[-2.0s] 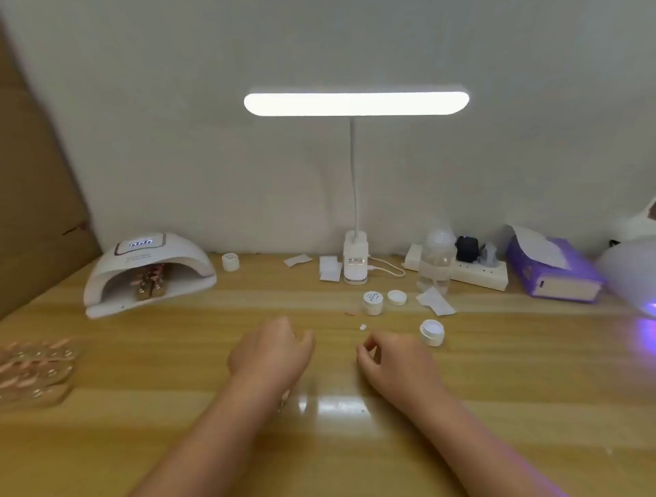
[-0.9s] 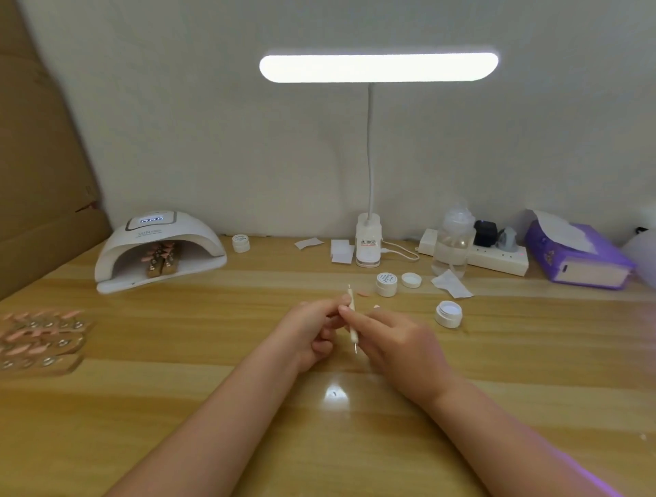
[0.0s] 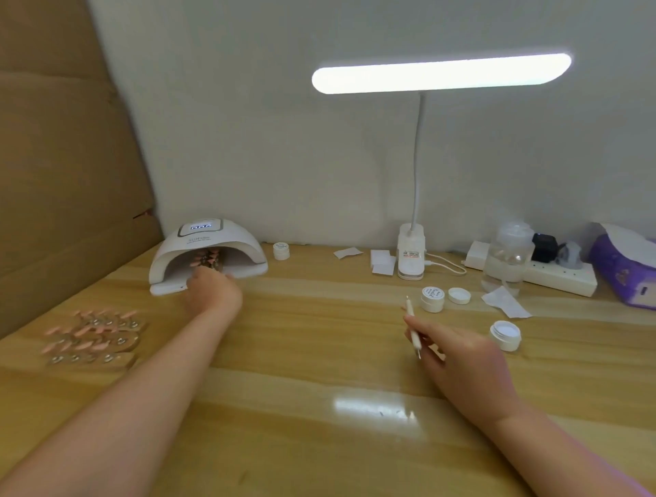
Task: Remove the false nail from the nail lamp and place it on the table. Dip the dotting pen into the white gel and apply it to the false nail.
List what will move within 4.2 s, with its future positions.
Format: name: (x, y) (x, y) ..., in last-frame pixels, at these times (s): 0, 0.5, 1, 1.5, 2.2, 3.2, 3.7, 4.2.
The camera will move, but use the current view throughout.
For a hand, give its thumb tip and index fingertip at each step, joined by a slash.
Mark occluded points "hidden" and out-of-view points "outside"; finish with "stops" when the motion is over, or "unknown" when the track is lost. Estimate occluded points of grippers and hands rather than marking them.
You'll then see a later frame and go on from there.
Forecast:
cream dotting pen: (413, 327) (409, 332) (408, 332) (410, 334) (467, 319) (422, 340) (372, 311) (351, 301)
wooden false nail holder strip: (214, 262) (215, 266) (226, 270) (226, 288) (421, 347) (425, 357) (428, 364) (428, 364)
pink false nail on metal stand: hidden hidden hidden hidden (435, 321) (443, 327) stops
left hand: (224, 274)/(205, 276) (227, 270)/(209, 280) (231, 289)/(221, 297) (232, 291)/(213, 307) (373, 346)/(369, 341) (413, 346)/(440, 307) (385, 303)/(387, 280) (363, 290)/(377, 286)
right hand: (417, 346)/(407, 321) (416, 352)/(403, 325) (415, 360)/(402, 332) (414, 354)/(402, 330) (467, 335)/(460, 307) (426, 344)/(417, 333) (485, 341)/(519, 299) (486, 336)/(511, 322)

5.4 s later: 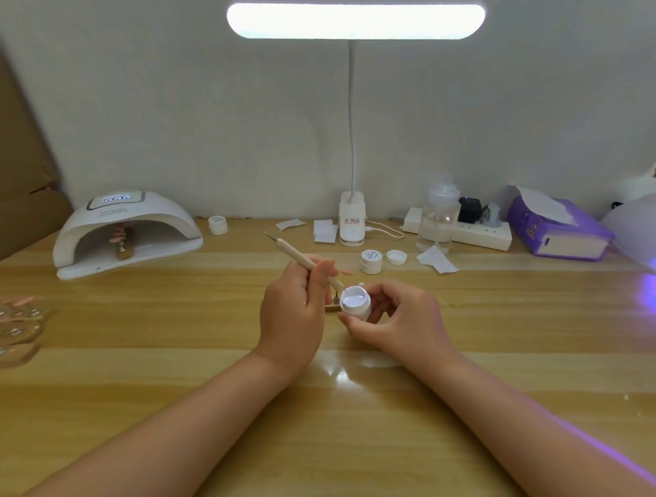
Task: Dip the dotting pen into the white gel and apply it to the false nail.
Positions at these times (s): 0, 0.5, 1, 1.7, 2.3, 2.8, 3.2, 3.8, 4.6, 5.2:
cream dotting pen: (306, 262) (313, 264) (315, 265) (307, 262) (289, 262) (292, 264) (289, 258) (278, 259) (271, 264) (276, 265)
open jar of white gel: (356, 302) (353, 304) (352, 304) (353, 304) (353, 301) (354, 299) (352, 300) (419, 266) (417, 288) (422, 279)
left hand: (323, 257)/(336, 271) (328, 259)/(338, 278) (334, 260)/(339, 280) (322, 250)/(332, 275) (289, 249)/(310, 266) (292, 254)/(310, 265) (291, 238)/(306, 260) (278, 242)/(296, 258) (272, 250)/(291, 262) (276, 251)/(299, 263)
right hand: (340, 319)/(353, 300) (339, 320)/(345, 295) (338, 320)/(347, 297) (337, 319)/(347, 296) (337, 317)/(350, 297) (337, 317)/(352, 296) (335, 316)/(349, 297) (401, 270)/(422, 264) (396, 282)/(418, 283) (384, 285)/(382, 290)

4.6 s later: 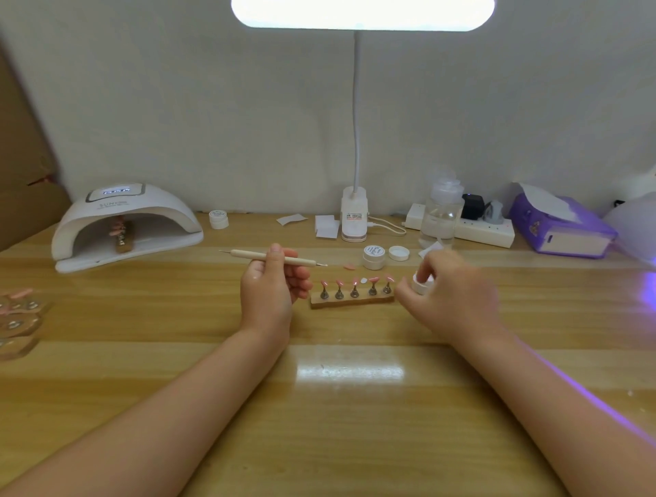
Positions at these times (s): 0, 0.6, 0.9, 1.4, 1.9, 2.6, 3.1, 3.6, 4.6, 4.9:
cream dotting pen: (274, 258) (279, 259) (288, 259) (297, 257) (315, 271) stops
pink false nail on metal stand: (388, 285) (390, 283) (387, 284) (377, 280) (367, 286) stops
left hand: (275, 244)/(295, 256) (279, 245)/(302, 257) (289, 245)/(312, 259) (310, 246)/(326, 257) (342, 262)/(349, 271) stops
right hand: (399, 277)/(422, 278) (388, 280)/(385, 286) (385, 276)/(387, 289) (372, 281)/(372, 285) (362, 289)/(361, 290) stops

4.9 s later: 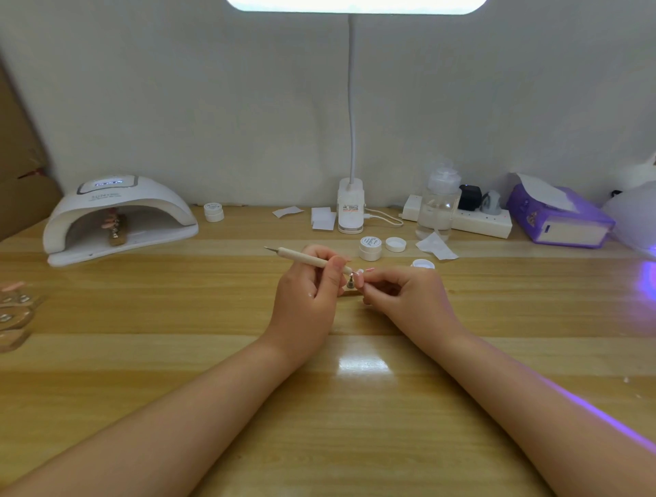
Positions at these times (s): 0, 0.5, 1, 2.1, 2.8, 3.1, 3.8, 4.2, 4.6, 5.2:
left hand: (340, 255)/(344, 265) (334, 251)/(341, 256) (340, 254)/(350, 263) (341, 256)/(345, 265) (340, 254)/(349, 264) (336, 250)/(346, 257) (342, 259)/(349, 269) (343, 260)/(350, 270) (344, 260)/(356, 269) (345, 260)/(356, 268)

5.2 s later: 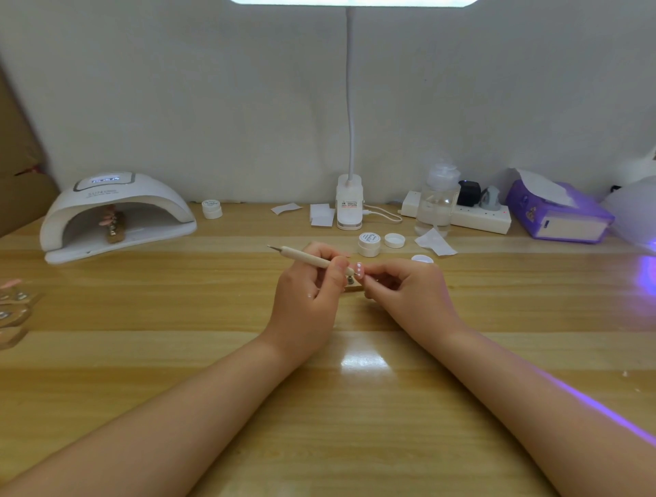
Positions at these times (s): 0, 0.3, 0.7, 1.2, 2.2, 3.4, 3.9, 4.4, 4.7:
cream dotting pen: (314, 260) (314, 260) (299, 256) (292, 253) (318, 265) stops
pink false nail on metal stand: (360, 272) (360, 271) (361, 271) (371, 260) (368, 265) stops
left hand: (344, 255)/(355, 263) (342, 255)/(349, 265) (330, 244)/(341, 253) (319, 242)/(329, 248) (352, 257)/(361, 260) (349, 259)/(357, 264) (348, 258)/(358, 262) (346, 254)/(352, 258) (352, 257)/(364, 257)
right hand: (359, 275)/(355, 273) (359, 275)/(355, 273) (361, 275)/(356, 272) (371, 262)/(366, 258) (367, 267)/(364, 263) stops

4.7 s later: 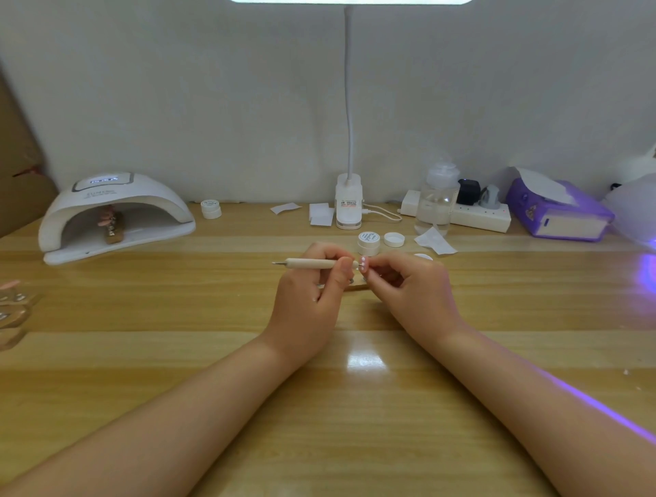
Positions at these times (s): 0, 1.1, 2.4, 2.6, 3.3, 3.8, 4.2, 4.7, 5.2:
cream dotting pen: (318, 263) (316, 262) (292, 253) (305, 259) (314, 262) (313, 262) (314, 263) (310, 261) (315, 263)
pink false nail on metal stand: (364, 265) (363, 266) (376, 253) (371, 258) (366, 263) stops
left hand: (351, 257)/(363, 257) (345, 255)/(355, 260) (322, 241)/(329, 245) (338, 247)/(344, 248) (351, 253)/(363, 252) (348, 253)/(361, 251) (349, 252)/(359, 252) (344, 251)/(351, 253) (350, 255)/(360, 259)
right hand: (365, 268)/(361, 263) (364, 269)/(360, 264) (376, 255)/(370, 254) (369, 262)/(365, 257) stops

